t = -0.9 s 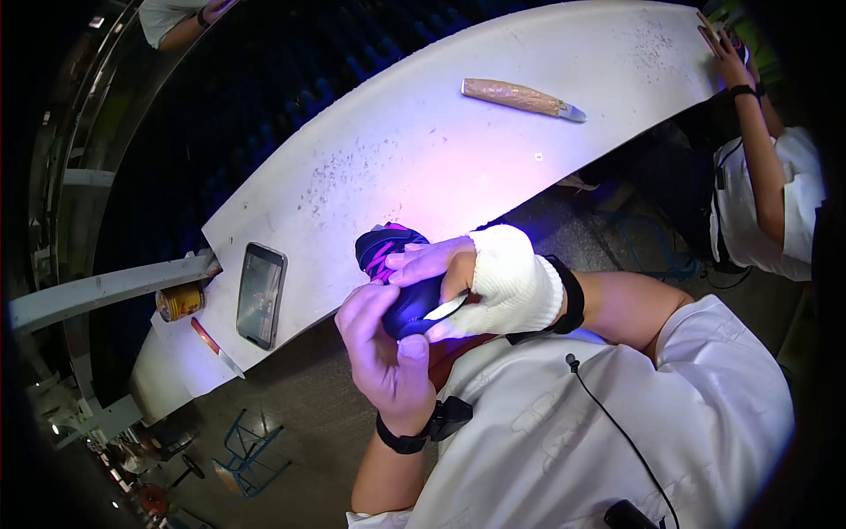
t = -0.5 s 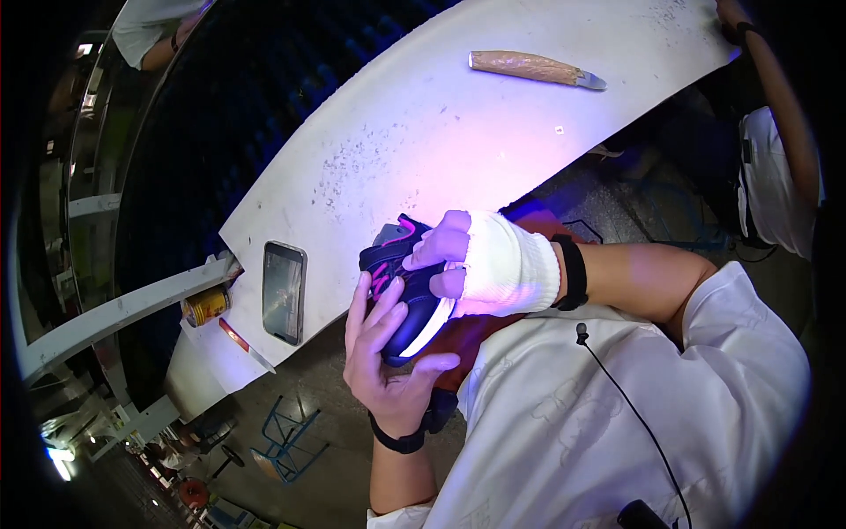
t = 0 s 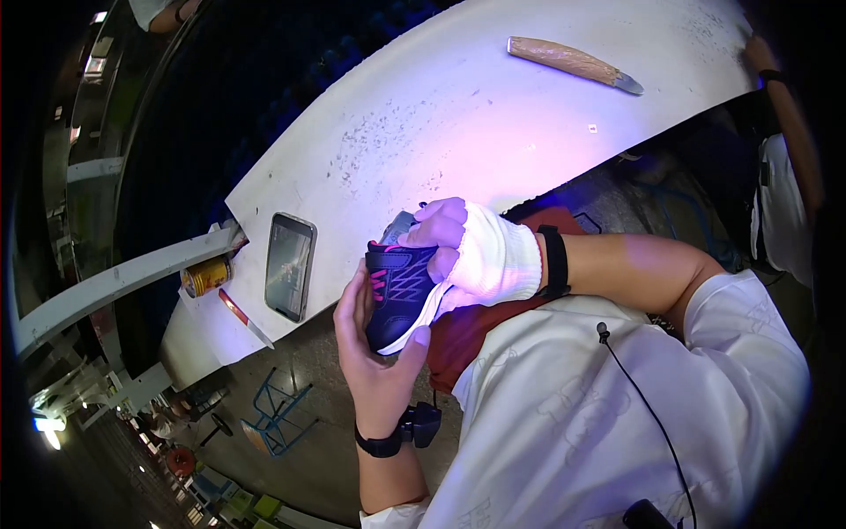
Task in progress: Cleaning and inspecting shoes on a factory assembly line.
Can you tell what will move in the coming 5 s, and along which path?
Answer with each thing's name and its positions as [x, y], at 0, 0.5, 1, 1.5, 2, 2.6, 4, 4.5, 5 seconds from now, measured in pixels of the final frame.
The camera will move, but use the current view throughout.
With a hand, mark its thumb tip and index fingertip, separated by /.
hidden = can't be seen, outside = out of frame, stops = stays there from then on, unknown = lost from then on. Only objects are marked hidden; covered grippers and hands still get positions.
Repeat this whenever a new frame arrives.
navy child's sneaker with pink laces: [402, 288] [421, 272] [482, 227] [502, 214] [513, 185] [390, 223] [424, 249] hidden hidden
left hand: [425, 325]/[363, 279] [435, 326]/[390, 270] [513, 268]/[483, 267] [531, 254]/[486, 245] [495, 241]/[444, 169] [435, 229]/[395, 206] [434, 279]/[400, 245] [382, 307]/[354, 288] [347, 226]/[325, 207]
right hand: [442, 311]/[446, 269] [454, 300]/[463, 256] [506, 316]/[484, 247] [542, 286]/[535, 232] [555, 126]/[533, 137] [351, 129]/[372, 150] [472, 257]/[411, 207] unknown

